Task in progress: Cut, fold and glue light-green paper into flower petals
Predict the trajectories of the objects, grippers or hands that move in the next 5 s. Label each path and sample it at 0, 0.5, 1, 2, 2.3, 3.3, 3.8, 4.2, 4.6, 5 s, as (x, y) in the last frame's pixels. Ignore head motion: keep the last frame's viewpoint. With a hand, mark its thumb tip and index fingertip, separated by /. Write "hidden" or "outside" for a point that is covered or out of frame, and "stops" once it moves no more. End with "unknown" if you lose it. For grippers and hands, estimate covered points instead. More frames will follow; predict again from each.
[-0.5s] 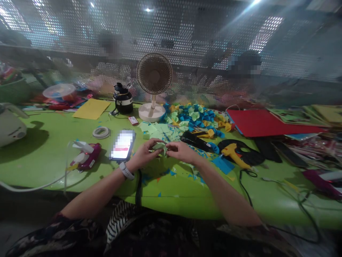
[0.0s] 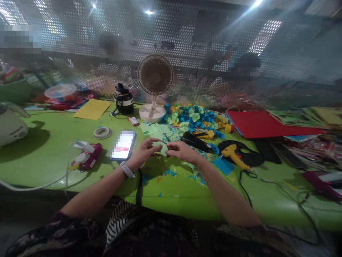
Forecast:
left hand: (162, 146)/(160, 143) (162, 146)/(160, 142) (162, 146)/(159, 143) (163, 148)/(162, 144) (164, 149)/(163, 145) (166, 160)/(166, 145) (165, 158)/(165, 146) (165, 156)/(166, 144) (163, 150)/(162, 141) (160, 146)/(161, 140)
right hand: (165, 153)/(163, 150) (165, 153)/(163, 150) (165, 152)/(162, 150) (164, 154)/(162, 152) (164, 154)/(162, 152) (166, 156)/(162, 154) (162, 157)/(162, 157) (165, 146)/(165, 150) (166, 144)/(166, 147) (165, 143)/(165, 147)

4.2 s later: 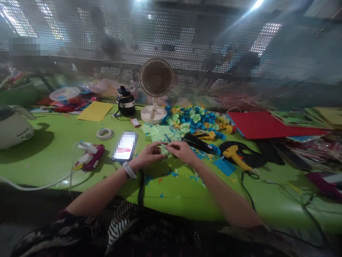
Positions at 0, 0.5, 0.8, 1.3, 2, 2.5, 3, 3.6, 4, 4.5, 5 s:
light-green folded paper flower: (164, 150) (165, 145) (163, 146) (164, 145) (165, 145) (165, 146) (164, 146) (163, 146) (163, 145) (163, 145) (160, 143)
left hand: (167, 156)/(168, 145) (164, 150)/(164, 142) (162, 147)/(163, 141) (161, 146)/(163, 140) (161, 148)/(163, 142) (161, 149)/(164, 142) (162, 148)/(164, 142) (160, 147)/(162, 141) (161, 147)/(162, 141) (162, 147)/(161, 142) (162, 147)/(160, 139)
right hand: (166, 147)/(167, 151) (167, 144)/(168, 148) (167, 144)/(167, 148) (166, 145)/(168, 146) (168, 146)/(169, 146) (168, 146)/(169, 146) (166, 146)/(168, 147) (167, 144)/(166, 148) (167, 144)/(167, 147) (169, 148)/(166, 142) (168, 148)/(162, 145)

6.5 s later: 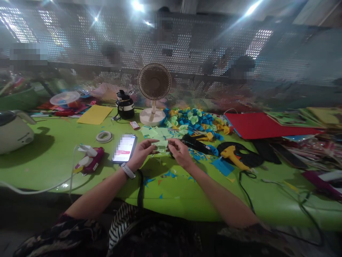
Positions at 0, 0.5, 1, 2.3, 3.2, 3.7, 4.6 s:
left hand: (158, 145)/(158, 142) (157, 146)/(158, 142) (158, 147)/(159, 144) (162, 151)/(161, 154) (157, 147)/(158, 145) (155, 143)/(158, 143) (157, 149)/(160, 145)
right hand: (169, 145)/(166, 142) (169, 144)/(166, 143) (168, 149)/(162, 142) (166, 151)/(161, 149) (164, 149)/(165, 148) (165, 148)/(166, 148) (166, 149)/(163, 148)

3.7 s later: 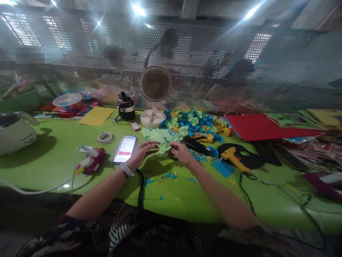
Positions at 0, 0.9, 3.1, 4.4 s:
left hand: (155, 144)/(158, 144) (158, 150)/(161, 146) (160, 159)/(163, 147) (156, 154)/(160, 144)

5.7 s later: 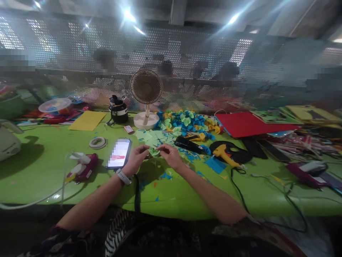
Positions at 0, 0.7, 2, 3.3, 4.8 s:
light-green paper square: hidden hidden hidden (148, 134) (150, 145)
left hand: (153, 150)/(151, 149) (153, 150)/(150, 154) (148, 149)/(149, 149) (159, 163)/(163, 161) (155, 149)/(153, 147)
right hand: (160, 151)/(157, 150) (160, 150)/(161, 153) (184, 130)/(183, 131) (151, 133)/(151, 133) (171, 157)/(173, 154)

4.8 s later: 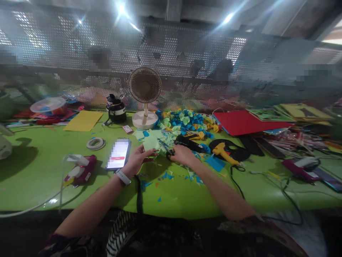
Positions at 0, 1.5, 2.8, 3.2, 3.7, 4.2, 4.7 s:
right hand: (171, 157)/(173, 154) (177, 159)/(179, 155) (161, 164)/(168, 160) stops

